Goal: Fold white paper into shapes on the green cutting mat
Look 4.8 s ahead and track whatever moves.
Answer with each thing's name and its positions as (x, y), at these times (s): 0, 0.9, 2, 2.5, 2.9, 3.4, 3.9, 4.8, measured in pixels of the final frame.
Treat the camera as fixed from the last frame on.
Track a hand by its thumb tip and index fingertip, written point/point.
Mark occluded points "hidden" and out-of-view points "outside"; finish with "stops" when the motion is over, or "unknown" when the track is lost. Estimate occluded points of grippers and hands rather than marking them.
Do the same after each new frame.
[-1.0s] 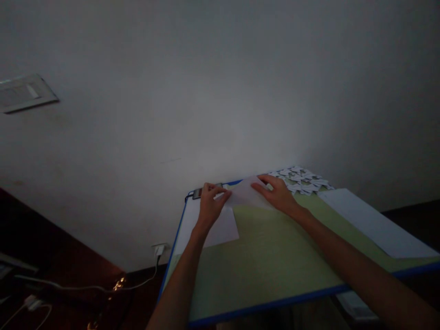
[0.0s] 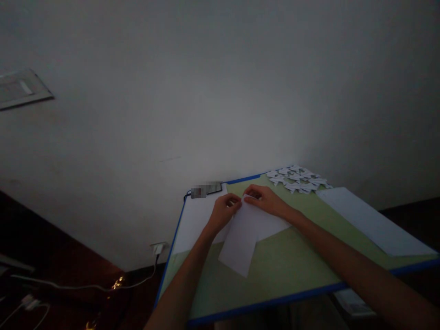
creased white paper sheet: (249, 229) (247, 231) (246, 232) (246, 232) (247, 230) (251, 227) (255, 216) (261, 206)
right hand: (245, 199)/(244, 198) (244, 200)/(243, 201) (247, 201)/(247, 203) (245, 201)/(245, 203) (247, 198)/(248, 200) (249, 192)/(250, 195) (255, 184)/(256, 185) (266, 175)/(266, 177)

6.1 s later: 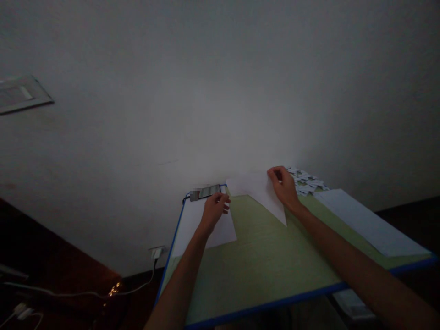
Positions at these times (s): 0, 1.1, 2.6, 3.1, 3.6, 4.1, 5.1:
creased white paper sheet: (260, 189) (237, 218) (239, 223) (239, 223) (244, 227) (245, 230) (241, 228)
left hand: (228, 195)/(229, 200) (222, 196)/(218, 192) (230, 200)/(232, 201) (229, 210)/(229, 202) (244, 218)/(247, 207) (241, 215)/(244, 206) (230, 210)/(227, 202)
right hand: (270, 171)/(269, 173) (242, 197)/(242, 202) (251, 191)/(247, 186) (259, 202)/(255, 194) (250, 204)/(247, 198) (248, 208)/(240, 200) (248, 208)/(245, 199)

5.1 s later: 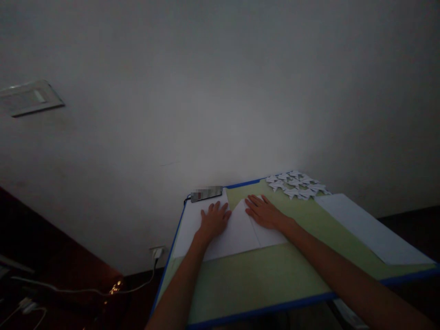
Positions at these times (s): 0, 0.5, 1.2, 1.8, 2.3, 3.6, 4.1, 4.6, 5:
creased white paper sheet: (241, 230) (244, 229) (249, 228) (245, 228) (246, 229) (249, 230) (249, 227) (251, 234) (248, 238)
left hand: (229, 212)/(227, 204) (238, 209)/(241, 204) (245, 215)/(247, 205) (237, 207)/(234, 198) (234, 206)/(236, 200) (246, 210)/(246, 200) (246, 209)/(246, 199) (245, 204)/(245, 201) (243, 201)/(244, 202)
right hand: (247, 211)/(245, 201) (247, 210)/(245, 200) (250, 211)/(247, 201) (249, 211)/(246, 200) (250, 211)/(247, 200) (247, 212)/(246, 200) (251, 200)/(246, 195) (251, 197)/(248, 197) (249, 198)/(247, 200)

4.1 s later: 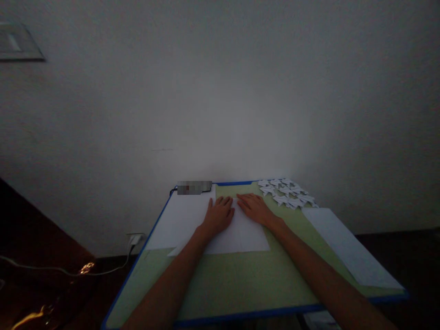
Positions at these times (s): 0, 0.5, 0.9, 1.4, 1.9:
creased white paper sheet: (232, 228) (232, 235) (229, 240) (229, 244) (229, 245)

